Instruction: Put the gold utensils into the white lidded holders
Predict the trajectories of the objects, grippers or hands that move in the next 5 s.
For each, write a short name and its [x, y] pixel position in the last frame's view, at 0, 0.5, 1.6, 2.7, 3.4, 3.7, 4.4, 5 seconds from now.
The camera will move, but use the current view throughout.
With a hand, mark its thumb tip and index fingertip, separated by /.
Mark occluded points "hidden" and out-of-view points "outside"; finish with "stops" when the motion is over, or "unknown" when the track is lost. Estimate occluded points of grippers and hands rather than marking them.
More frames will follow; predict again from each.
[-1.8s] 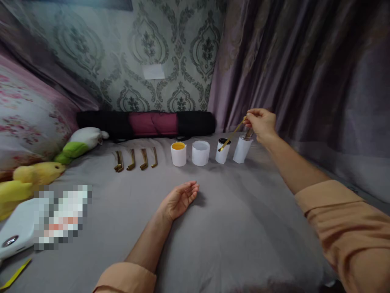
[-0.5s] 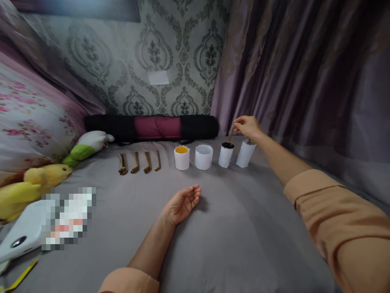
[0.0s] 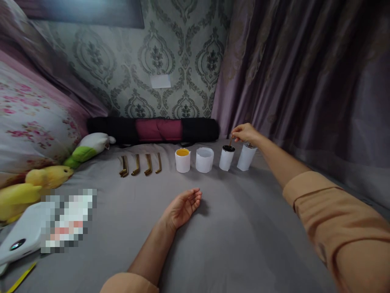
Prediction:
left hand: [195, 192]/[198, 190] [195, 191]/[198, 189] [195, 191]/[198, 189] [194, 192]/[197, 189] [193, 191]/[196, 189] [193, 191]/[197, 189] [194, 189]/[197, 189] [191, 185]/[190, 185]
right hand: [231, 135]/[231, 134] [230, 137]/[230, 136] [231, 136]/[229, 135] [235, 137]/[233, 139] [216, 158]/[217, 165] [206, 168]/[206, 175] [203, 176]/[202, 184] [204, 177]/[202, 184]

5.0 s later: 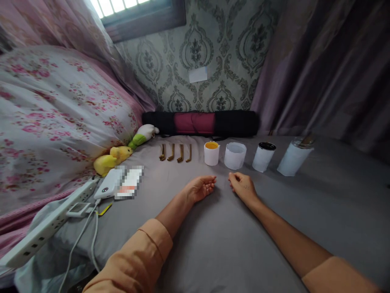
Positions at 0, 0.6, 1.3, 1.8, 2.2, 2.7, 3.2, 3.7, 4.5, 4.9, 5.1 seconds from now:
left hand: [216, 178]/[215, 178] [203, 167]/[201, 167] [189, 163]/[191, 161] [188, 159]/[189, 158] stops

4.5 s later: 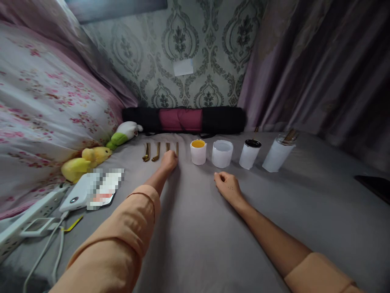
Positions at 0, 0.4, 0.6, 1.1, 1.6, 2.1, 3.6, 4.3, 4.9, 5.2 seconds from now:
gold utensil: hidden hidden hidden [178, 150] [181, 152] [183, 155] [187, 154] [202, 150] [218, 157] [222, 162]
left hand: [176, 158]/[177, 158] [176, 158]/[177, 158] [176, 158]/[177, 158] [179, 156]/[179, 156] [184, 158]/[183, 155] [186, 162]/[187, 159] [195, 173]/[196, 168] [200, 178]/[204, 173] [201, 180]/[208, 175] [201, 183]/[209, 177]
right hand: [216, 174]/[215, 181] [216, 174]/[215, 181] [217, 174]/[215, 182] [216, 174]/[215, 181] [216, 174]/[215, 181] [216, 174]/[215, 182] [216, 174]/[214, 181] [220, 171]/[215, 175] [220, 170]/[215, 171] [218, 172]/[214, 170]

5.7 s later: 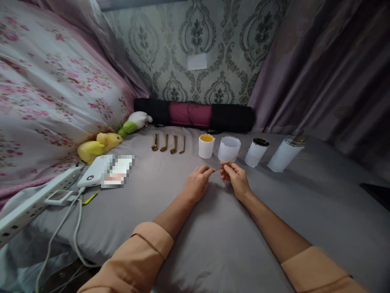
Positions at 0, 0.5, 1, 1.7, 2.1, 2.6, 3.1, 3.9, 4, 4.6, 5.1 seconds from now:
gold utensil: [230, 164] [230, 164] [234, 161] [232, 163] [231, 163] [230, 163] [224, 169] [229, 167] [230, 167] [229, 167] [241, 162]
left hand: [208, 176]/[217, 171] [209, 175]/[216, 171] [209, 171]/[211, 168] [213, 172]/[217, 176] [216, 177]/[218, 179] [215, 179]/[218, 178] [214, 179]/[217, 178] stops
right hand: [225, 165]/[221, 164] [225, 164]/[221, 165] [228, 164]/[224, 164] [229, 164]/[225, 166] [227, 166]/[223, 167] [228, 165]/[223, 167] [242, 157]/[235, 157] [253, 148]/[250, 150] [253, 149]/[250, 150] [252, 147]/[250, 149] [267, 142]/[264, 144]

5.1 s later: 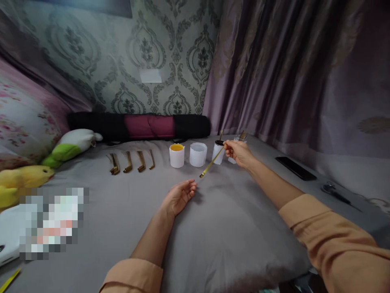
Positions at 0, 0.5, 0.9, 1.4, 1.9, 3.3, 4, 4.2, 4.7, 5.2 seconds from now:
gold utensil: [212, 162] [223, 153] [230, 139] [232, 129] [231, 132] [224, 137] stops
right hand: [226, 141]/[225, 144] [237, 133]/[236, 134] [242, 120]/[242, 121] [245, 108]/[244, 110] [239, 113]/[238, 116] [225, 130]/[224, 133] [223, 131]/[223, 133] [222, 131]/[222, 134] [222, 127]/[221, 134] [224, 126]/[223, 133]

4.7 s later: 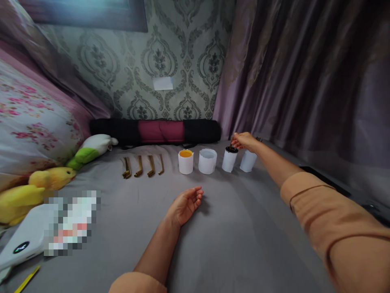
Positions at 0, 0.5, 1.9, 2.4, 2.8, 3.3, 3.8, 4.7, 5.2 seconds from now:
left hand: [197, 190]/[200, 188] [196, 190]/[200, 188] [197, 190]/[200, 188] [197, 191]/[200, 188] [197, 190]/[200, 188] [196, 189]/[199, 188] [195, 187]/[197, 186] [176, 177]/[176, 176] [166, 173]/[166, 172]
right hand: [233, 133]/[232, 140] [235, 132]/[233, 140] [245, 130]/[241, 137] [239, 144]/[235, 149] [223, 163]/[222, 169] [208, 174]/[207, 180] stops

